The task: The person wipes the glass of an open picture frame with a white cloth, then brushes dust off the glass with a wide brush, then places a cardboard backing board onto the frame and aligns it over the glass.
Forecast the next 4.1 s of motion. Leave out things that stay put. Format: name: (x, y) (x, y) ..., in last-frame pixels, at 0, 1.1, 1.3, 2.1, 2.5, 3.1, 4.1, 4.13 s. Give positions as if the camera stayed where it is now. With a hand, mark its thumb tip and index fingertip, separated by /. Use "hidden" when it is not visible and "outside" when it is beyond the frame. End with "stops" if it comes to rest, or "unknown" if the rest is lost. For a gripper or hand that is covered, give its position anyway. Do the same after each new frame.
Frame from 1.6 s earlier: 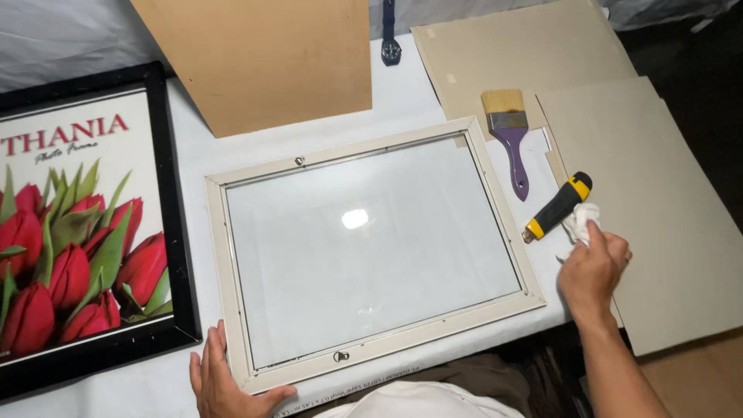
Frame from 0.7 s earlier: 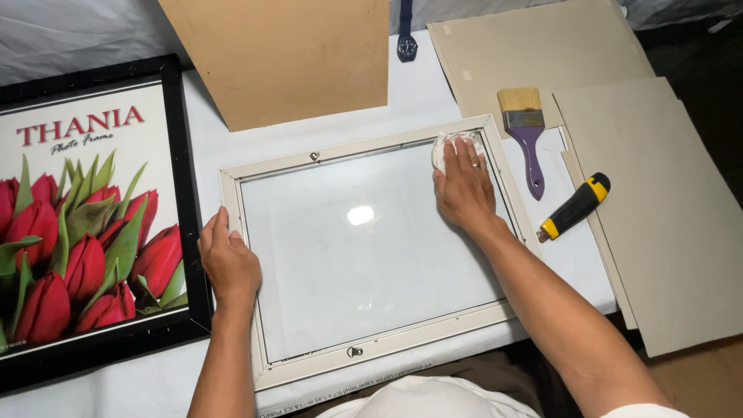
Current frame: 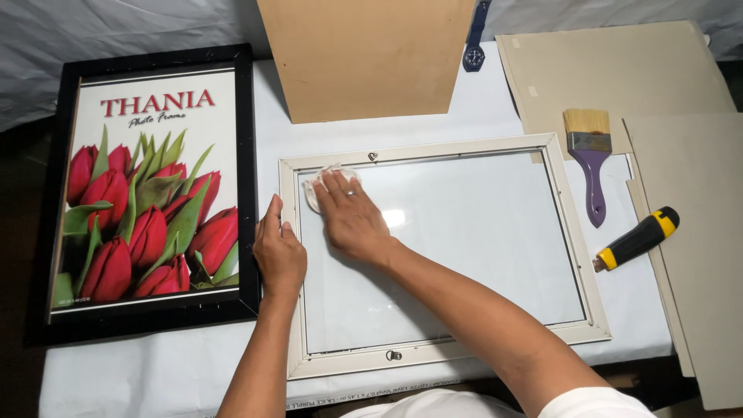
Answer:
white cloth: (331, 186) (519, 253) (535, 241) (400, 186) (520, 183) (316, 191) (502, 244) (494, 244)
left hand: (285, 226)/(276, 195) (285, 221)/(277, 197) (286, 222)/(279, 197) (286, 224)/(284, 203) (287, 223)/(285, 204) (279, 224)/(278, 199) (314, 225)/(301, 198) (326, 229)/(311, 202)
right hand: (330, 216)/(317, 184) (519, 278)/(513, 250) (520, 259)/(528, 232) (405, 209)/(395, 182) (518, 203)/(519, 180) (325, 214)/(308, 195) (512, 255)/(505, 232) (499, 256)/(496, 231)

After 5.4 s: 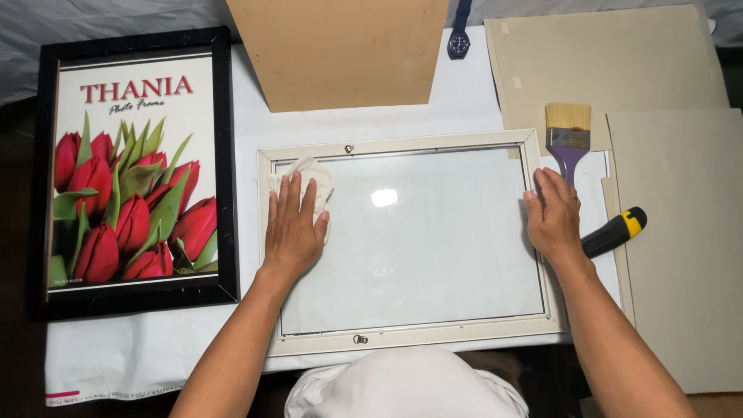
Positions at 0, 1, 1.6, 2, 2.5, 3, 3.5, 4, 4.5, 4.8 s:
white cloth: (306, 186) (376, 226) (371, 236) (363, 227) (306, 222) (311, 195) (386, 184) (473, 158) (519, 164) (522, 191)
left hand: (325, 212)/(313, 183) (360, 266)/(368, 250) (393, 282)/(402, 261) (355, 259)/(350, 219) (294, 195)/(294, 193) (326, 205)/(309, 177) (401, 203)/(391, 169) (492, 183)/(498, 164) (512, 196)/(530, 181) (509, 225)/(536, 199)
right hand: (527, 192)/(536, 171) (397, 253)/(382, 240) (440, 231)/(442, 217) (376, 257)/(365, 222) (450, 205)/(454, 176) (537, 198)/(561, 178) (555, 192)/(558, 167) (543, 187)/(549, 168) stops

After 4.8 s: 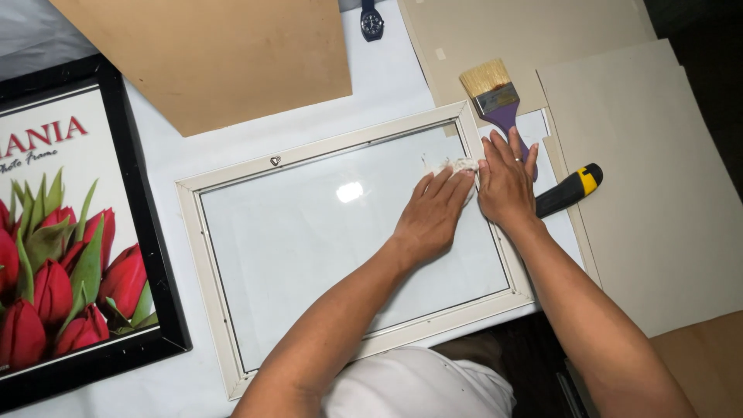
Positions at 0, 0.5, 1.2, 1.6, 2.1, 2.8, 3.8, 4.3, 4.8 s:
white cloth: (456, 172) (483, 248) (380, 313) (249, 342) (320, 288) (385, 178) (416, 136) (205, 186) (207, 283)
left hand: (448, 209)/(472, 178) (469, 283)/(489, 271) (357, 323)/(369, 337) (229, 353)/(246, 360) (317, 307)/(312, 285) (208, 330)/(195, 314) (205, 330)/(194, 315) (210, 329)/(198, 313) (202, 331)/(193, 316)
right hand: (481, 160)/(485, 141) (483, 159)/(486, 140) (476, 160)/(480, 141) (478, 158)/(481, 138) (323, 293)/(308, 279) (385, 200)/(390, 178) (409, 156)/(418, 138) (223, 208)/(209, 190) (233, 294)/(213, 287)

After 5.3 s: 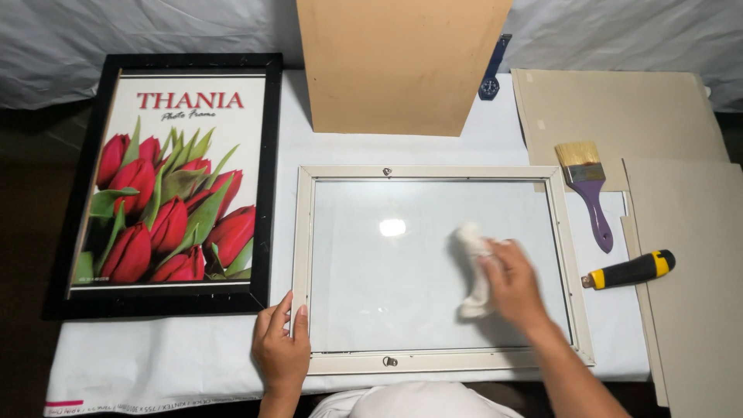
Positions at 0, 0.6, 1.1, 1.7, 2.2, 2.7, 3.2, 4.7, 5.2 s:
white cloth: (475, 269) (335, 227) (428, 190) (410, 283) (410, 286) (379, 261) (342, 239) (463, 197) (521, 192)
left hand: (301, 312)/(289, 295) (301, 314)/(285, 296) (298, 314)/(284, 297) (341, 301)/(326, 276) (397, 277)/(399, 276) (385, 266)/(373, 260) (350, 235)/(327, 221) (467, 196)/(453, 182) (523, 200)/(515, 182)
right hand: (483, 262)/(480, 242) (339, 251)/(330, 231) (430, 214)/(425, 194) (414, 276)/(404, 257) (416, 297)/(415, 247) (415, 267)/(428, 238) (406, 249)/(410, 229) (551, 209)/(555, 194) (552, 212)/(554, 195)

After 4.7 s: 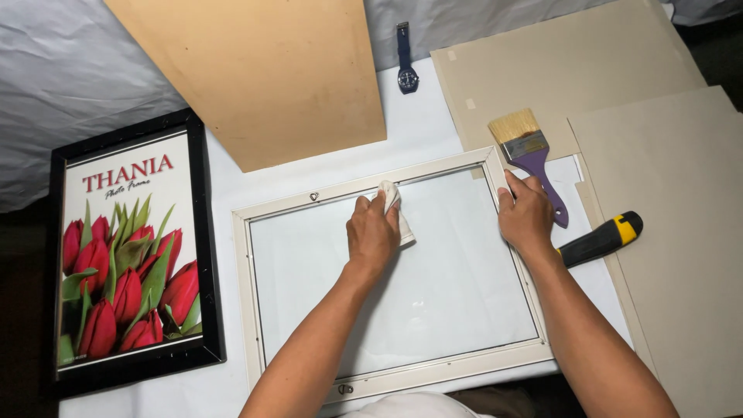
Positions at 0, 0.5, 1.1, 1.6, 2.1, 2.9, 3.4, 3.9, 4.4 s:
white cloth: (394, 207) (459, 186) (489, 209) (513, 280) (519, 330) (287, 380) (366, 345) (462, 277) (271, 315)
left hand: (395, 206)/(383, 194) (460, 195)/(451, 176) (482, 221)/(485, 206) (503, 295)/(514, 279) (505, 319)/(517, 333) (269, 378)/(289, 379) (362, 344)/(359, 344) (245, 371)/(242, 353) (247, 373)/(239, 356)
right hand: (501, 194)/(505, 175) (502, 197)/(505, 177) (503, 195)/(505, 175) (499, 189)/(509, 171) (499, 192)/(508, 172) (499, 189)/(508, 170) (368, 335)/(358, 308) (463, 281)/(472, 258) (277, 330)/(281, 311)

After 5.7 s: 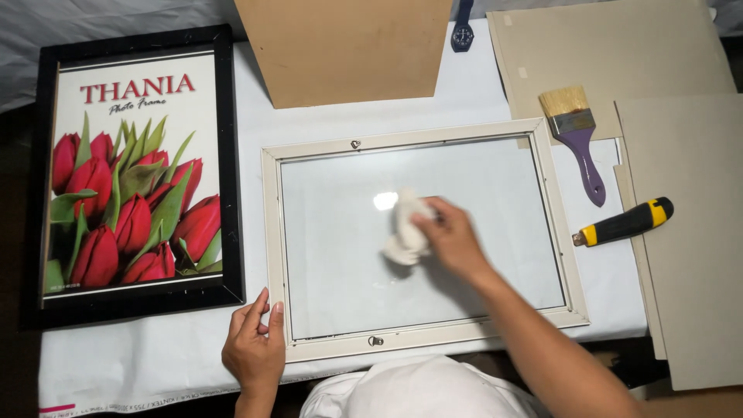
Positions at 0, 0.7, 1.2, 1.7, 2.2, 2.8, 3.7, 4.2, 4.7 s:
white cloth: (407, 228) (291, 209) (516, 179) (304, 191) (508, 167) (390, 163) (290, 267) (322, 192) (330, 298)
right hand: (415, 221)/(410, 210) (294, 224)/(301, 216) (527, 175)/(534, 163) (315, 211)/(313, 191) (513, 168)/(524, 137) (395, 175)/(401, 151) (320, 273)/(291, 264) (340, 201)/(323, 183) (359, 311)/(329, 297)

